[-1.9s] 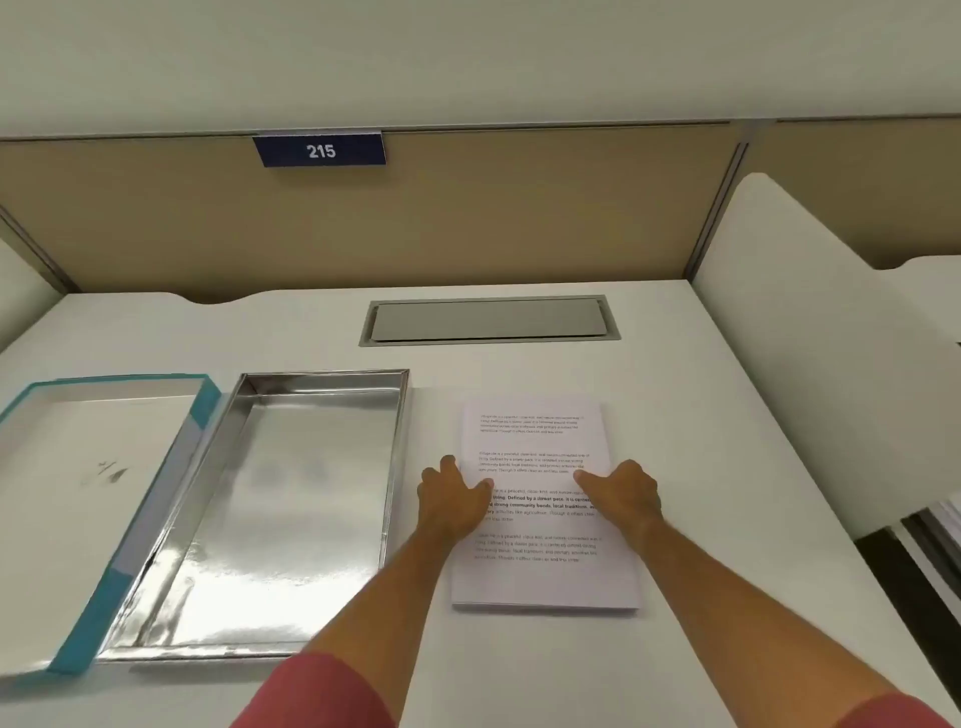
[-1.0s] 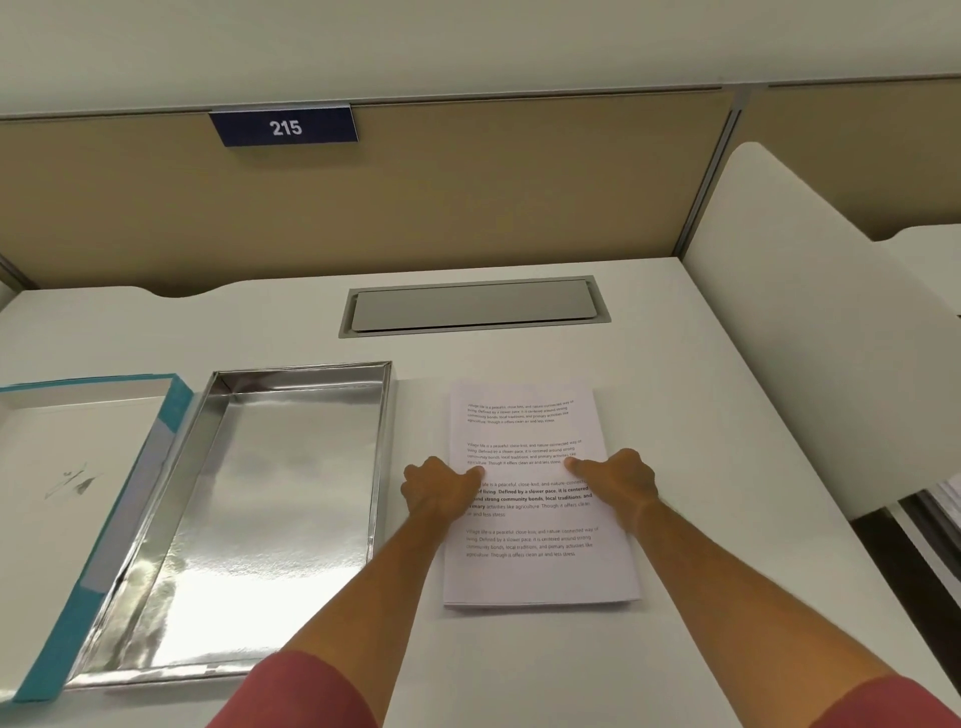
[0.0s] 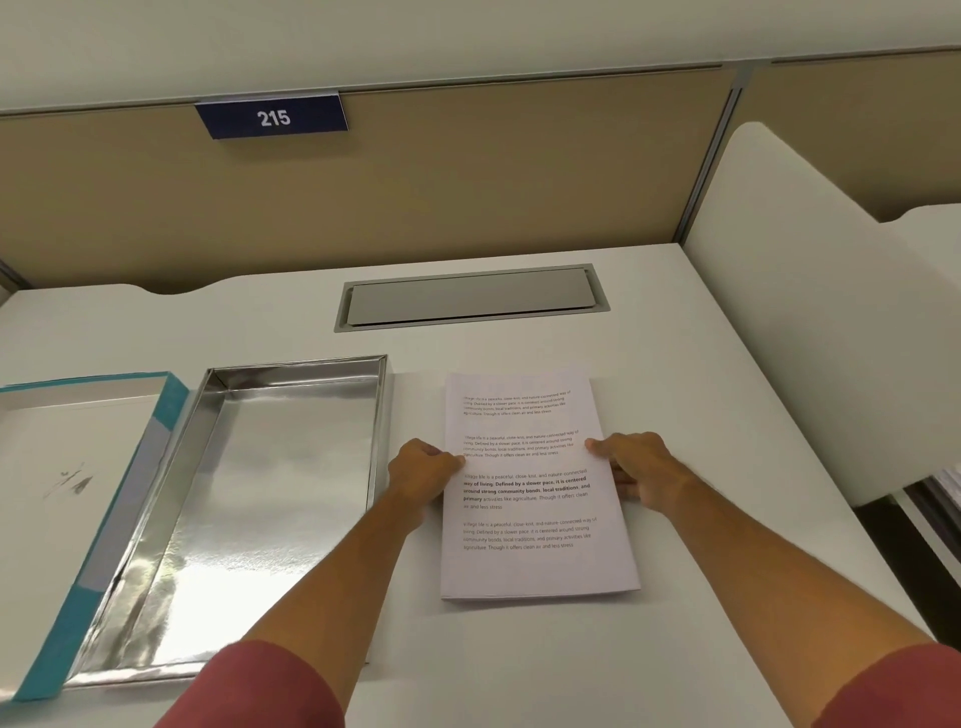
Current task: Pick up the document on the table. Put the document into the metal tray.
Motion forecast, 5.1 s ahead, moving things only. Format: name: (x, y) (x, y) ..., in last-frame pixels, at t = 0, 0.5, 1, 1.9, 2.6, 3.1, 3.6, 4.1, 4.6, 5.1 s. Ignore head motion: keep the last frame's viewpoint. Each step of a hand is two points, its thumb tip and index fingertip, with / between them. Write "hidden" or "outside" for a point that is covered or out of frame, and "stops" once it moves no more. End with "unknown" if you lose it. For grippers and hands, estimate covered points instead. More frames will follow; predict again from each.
stack of printed white paper: (529, 477) (528, 478) (527, 364) (532, 380) (532, 385) (531, 385) (531, 382) (511, 368) (393, 381) (264, 455)
left hand: (462, 457)/(444, 461) (464, 456)/(451, 467) (448, 366)/(439, 362) (443, 357)/(434, 333) (440, 368)/(435, 352) (442, 377)/(438, 360) (444, 387)/(442, 371) (417, 362)/(415, 351) (275, 369)/(276, 365) (179, 426)/(178, 425)
right hand: (588, 450)/(592, 455) (586, 453)/(588, 456) (609, 359)/(612, 349) (614, 355)/(616, 341) (617, 375)/(615, 355) (619, 381)/(615, 360) (611, 395)/(605, 371) (598, 359)/(593, 339) (481, 353)/(478, 344) (338, 422)/(355, 419)

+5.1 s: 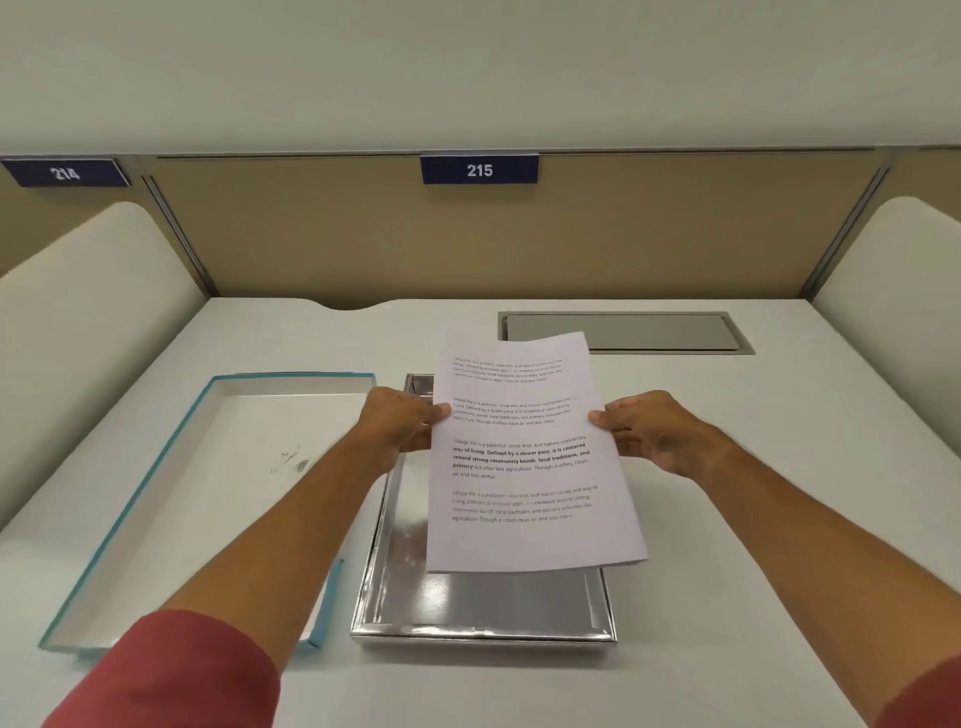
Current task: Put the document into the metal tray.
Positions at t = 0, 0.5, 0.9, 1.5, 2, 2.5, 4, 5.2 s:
stack of printed white paper: (522, 444) (490, 481) (485, 488) (483, 493) (483, 495) (483, 496) (484, 489) (485, 496)
left hand: (450, 413)/(439, 413) (427, 449)/(414, 451) (429, 451)/(416, 450) (430, 462)/(418, 454) (430, 462)/(422, 456) (429, 464)/(419, 459) (438, 596)/(421, 492) (452, 427)/(429, 421)
right hand: (590, 421)/(590, 423) (543, 463)/(554, 457) (540, 463)/(550, 459) (543, 470)/(549, 465) (542, 472)/(547, 466) (535, 475)/(542, 470) (524, 599)/(532, 489) (510, 414)/(528, 386)

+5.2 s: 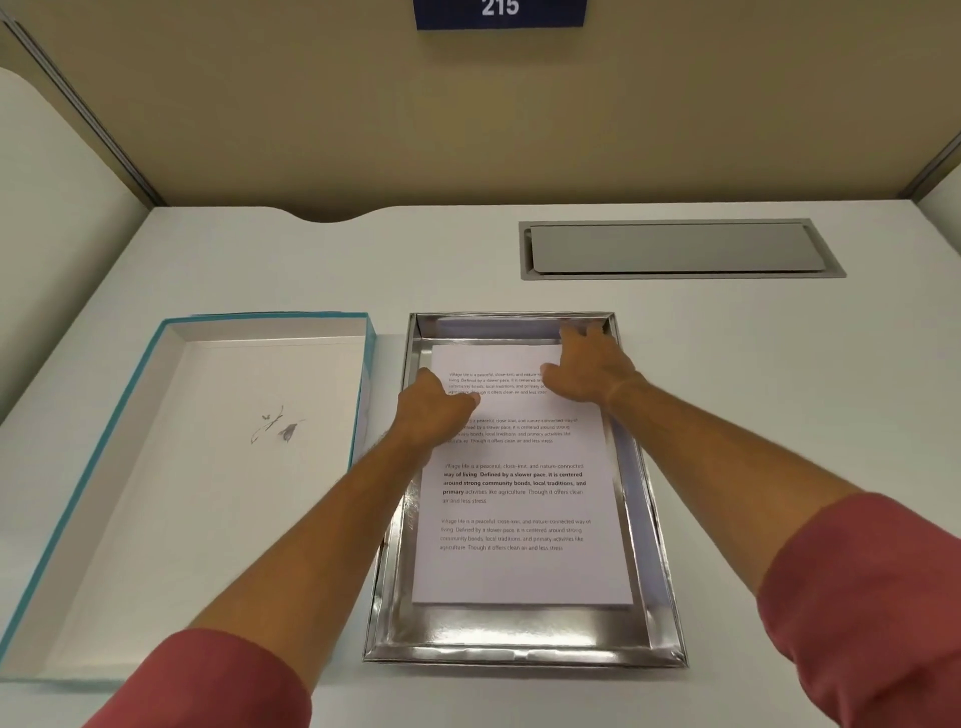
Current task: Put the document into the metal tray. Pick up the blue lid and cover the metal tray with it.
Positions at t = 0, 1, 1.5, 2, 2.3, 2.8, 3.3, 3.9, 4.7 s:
blue and white box lid: (225, 473) (225, 473) (225, 473) (225, 473) (225, 473) (225, 473) (213, 481) (132, 427) (256, 330)
left hand: (476, 389)/(444, 378) (465, 435)/(443, 427) (500, 479)/(448, 411) (490, 504)/(426, 411) (458, 504)/(383, 419) (379, 479)/(323, 405) (349, 466)/(339, 467) (86, 328)/(70, 337) outside/(0, 299)
right hand: (546, 366)/(567, 327) (589, 455)/(593, 462) (550, 477)/(593, 417) (515, 496)/(569, 401) (485, 502)/(531, 400) (399, 485)/(455, 391) (359, 477)/(430, 392) (342, 403)/(370, 370) (417, 353)/(409, 354)

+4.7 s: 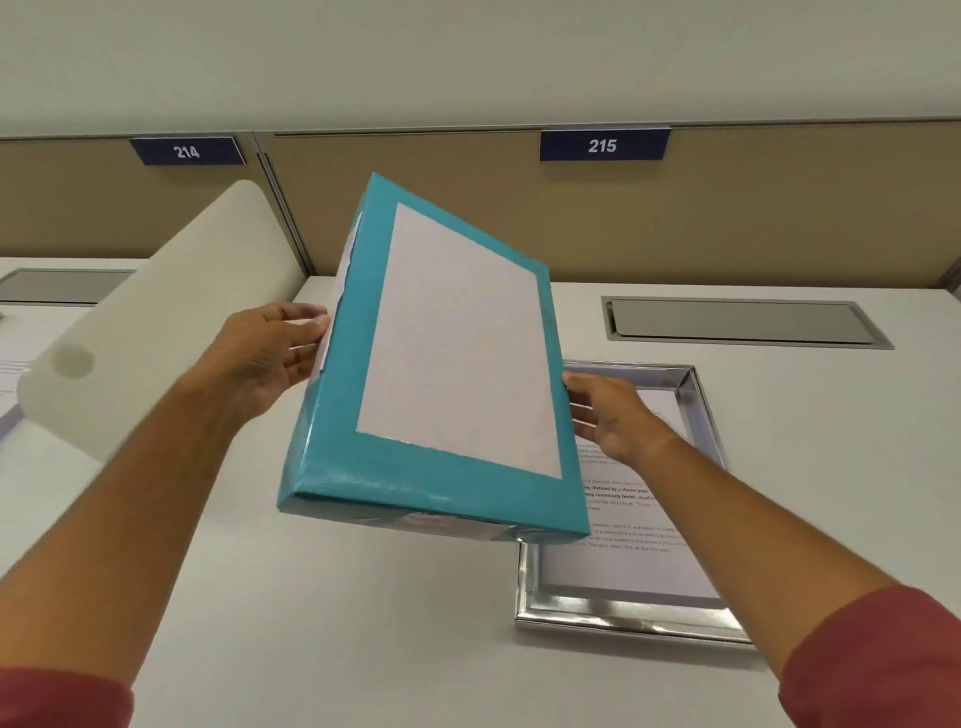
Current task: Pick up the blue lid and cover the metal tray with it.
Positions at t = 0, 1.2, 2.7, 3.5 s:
blue and white box lid: (455, 353) (625, 423) (642, 474) (631, 471)
left hand: (329, 325)/(331, 318) (506, 415)/(500, 414) (533, 460)/(523, 461) (535, 446)/(521, 452)
right hand: (564, 376)/(555, 378) (746, 416)/(742, 416) (754, 469)/(754, 465) (727, 455)/(736, 459)

